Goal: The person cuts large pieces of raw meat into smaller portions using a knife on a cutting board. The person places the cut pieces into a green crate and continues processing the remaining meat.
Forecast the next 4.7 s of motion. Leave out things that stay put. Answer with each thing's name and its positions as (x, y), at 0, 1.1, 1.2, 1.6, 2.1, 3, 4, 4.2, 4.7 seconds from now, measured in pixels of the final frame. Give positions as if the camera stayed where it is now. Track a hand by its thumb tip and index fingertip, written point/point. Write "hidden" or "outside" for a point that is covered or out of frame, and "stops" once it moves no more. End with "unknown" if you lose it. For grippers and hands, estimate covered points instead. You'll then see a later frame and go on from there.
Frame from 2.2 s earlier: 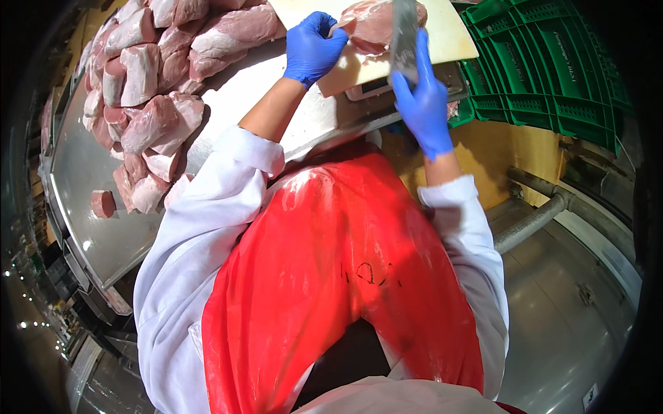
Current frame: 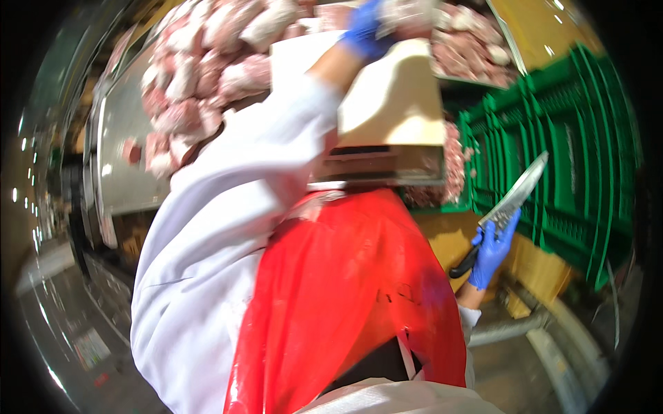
large knife with black handle: (504, 210) (433, 227) (439, 238) (482, 215) (497, 173) (339, 93) (414, 110) (352, 78) (346, 98)
pork loin chunk with white fat cap: hidden (295, 14) (287, 19) (322, 40) (370, 83) (376, 81) (367, 84) stops
left hand: (403, 32)/(400, 23) (291, 29)/(283, 10) (278, 32)/(268, 11) (308, 56)/(317, 19) (323, 117)/(308, 70) (332, 97)/(329, 100) (347, 108)/(335, 94) (335, 112)/(332, 111) (340, 107)/(329, 98)
right hand: (489, 222)/(516, 210) (405, 249)/(443, 237) (410, 257)/(447, 246) (458, 236)/(491, 220) (477, 195)/(500, 175) (367, 119)/(344, 85) (440, 153)/(425, 113) (384, 119)/(367, 81) (393, 127)/(357, 97)

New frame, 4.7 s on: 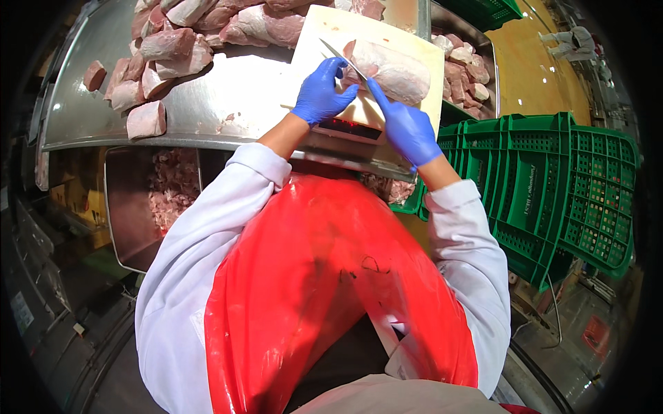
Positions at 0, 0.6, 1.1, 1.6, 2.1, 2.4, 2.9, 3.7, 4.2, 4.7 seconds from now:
large knife with black handle: (362, 77) (364, 90) (422, 162) (384, 70) (349, 108) (366, 152) (402, 58) (406, 63) (396, 73) (354, 76)
pork loin chunk with white fat cap: (387, 71) (385, 73) (385, 74) (385, 74) (385, 74) (390, 75) (372, 73) (387, 78) (399, 69) (396, 74)
left hand: (350, 83)/(342, 72) (346, 82)/(343, 78) (330, 72)/(334, 60) (331, 17)/(328, 12) (330, 17)/(329, 13) (361, 68)/(353, 60) (351, 58)/(350, 57) (365, 65)/(369, 58) (365, 56)/(365, 52) (363, 50)/(363, 50)
right hand: (394, 117)/(374, 79) (395, 134)/(378, 96) (429, 199)/(435, 166) (378, 91)/(403, 61) (343, 157)/(358, 119) (360, 188)/(382, 151) (392, 61)/(406, 58) (400, 59)/(407, 57) (385, 66)/(389, 74) (348, 94)/(372, 71)

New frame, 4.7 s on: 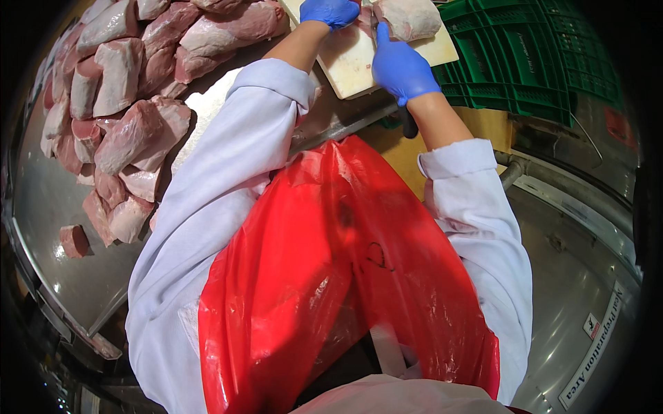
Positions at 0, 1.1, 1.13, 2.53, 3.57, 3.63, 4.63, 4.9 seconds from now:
large knife with black handle: (377, 36) (448, 82) (446, 75) (429, 23) (462, 66) (444, 50) (435, 78) (490, 83)
small ragged meat trimming: hidden (154, 173) (152, 196) hidden hidden hidden hidden hidden
thin pink meat slice: hidden hidden hidden hidden hidden hidden (322, 46) (398, 16)
left hand: (353, 5)/(346, 4) (142, 184)/(137, 173) (141, 208)/(135, 198) (361, 38)/(358, 30) (357, 36)/(350, 23) (367, 29)/(348, 15) (336, 43)/(324, 43) (403, 12)/outside
right hand: (386, 56)/(388, 24) (457, 111)/(461, 83) (454, 105)/(459, 77) (433, 34)/(435, 4) (463, 87)/(470, 57) (446, 74)/(450, 42) (465, 110)/(454, 84) (486, 106)/(497, 84)

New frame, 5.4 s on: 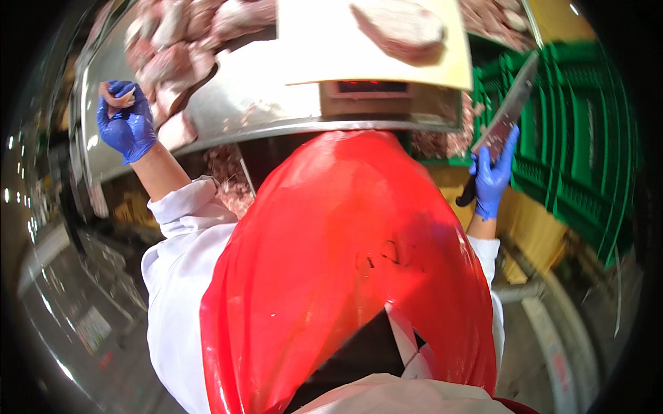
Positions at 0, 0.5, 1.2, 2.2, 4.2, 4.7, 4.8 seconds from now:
large knife with black handle: (501, 126) (451, 66) (452, 23) (449, 94) (429, 90) (482, 86) (481, 87)
pork loin chunk with white fat cap: (399, 25) (399, 25) (407, 25) (404, 25) (410, 41) stops
thin pink meat slice: (118, 97) (192, 194) hidden hidden hidden hidden hidden
thick pink meat slice: hidden hidden hidden hidden (209, 62) (116, 207) (104, 217)
left hand: (105, 99)/(104, 92) (165, 185)/(161, 190) (379, 25)/(377, 13) (355, 42)/(374, 28) (187, 81)/(190, 70) (106, 215)/(109, 198) (93, 224)/(94, 199)
right hand: (482, 149)/(514, 130) (450, 98)/(476, 65) (443, 42)/(459, 15) (450, 148)/(468, 102) (444, 119)/(445, 74) (476, 92)/(502, 55) (476, 90)/(502, 52)

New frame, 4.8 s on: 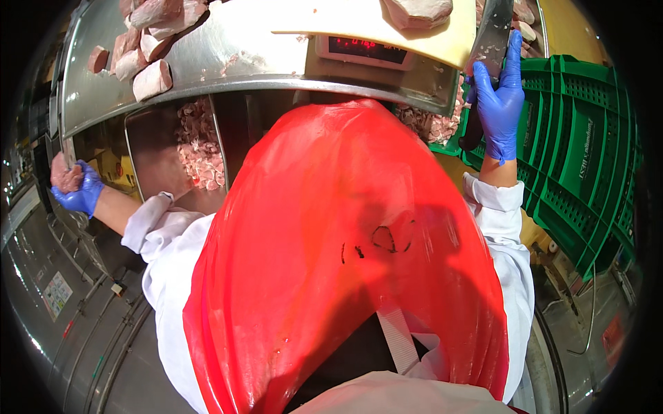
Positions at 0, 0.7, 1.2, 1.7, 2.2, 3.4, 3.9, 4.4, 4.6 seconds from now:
large knife with black handle: (487, 54) (497, 21) (518, 64) (515, 94) (510, 111) (424, 7) stops
pork loin chunk with white fat cap: (417, 11) (417, 11) (417, 11) (422, 1) outside hidden hidden hidden hidden
thick pink meat slice: (66, 174) (70, 224) (76, 210) hidden hidden hidden hidden hidden hidden
left hand: (55, 182)/(59, 155) (72, 215)/(77, 198) (79, 223)/(78, 213) (393, 33)/outside outside outside outside (185, 27)/(177, 23) (162, 16)/(145, 16)
right hand: (475, 65)/(510, 36) (491, 38)/(524, 13) (505, 70)/(530, 52) (495, 102)/(525, 91) (492, 117)/(522, 112) unknown

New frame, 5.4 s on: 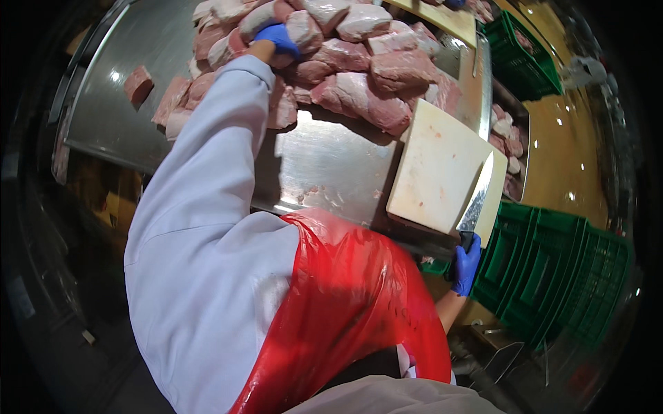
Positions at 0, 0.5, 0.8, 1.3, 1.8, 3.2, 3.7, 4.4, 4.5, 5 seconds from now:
large knife with black handle: (469, 217) (486, 258) (502, 261) (497, 257) (450, 188) (446, 225) (477, 234) (480, 217) (480, 209) (478, 208)
oblong fat-covered pork chunk: (299, 34) (314, 52) (462, 179) (456, 192) (466, 194) (461, 197) stops
left hand: (299, 54)/(290, 38) (308, 63)/(315, 60) (470, 191)/(489, 158) (435, 188)/(427, 153) (425, 181)/(422, 181) (415, 191)/(417, 187) (392, 145)/(388, 144) (267, 147)/(250, 134) (407, 142)/(407, 123) (412, 133)/(405, 108)
right hand: (459, 250)/(468, 235) (462, 283)/(474, 268) (475, 276)/(487, 265) (482, 259)/(482, 256) (447, 204)/(460, 181) (446, 254)/(448, 226) (460, 251)/(482, 230) (466, 217)/(494, 201) stops

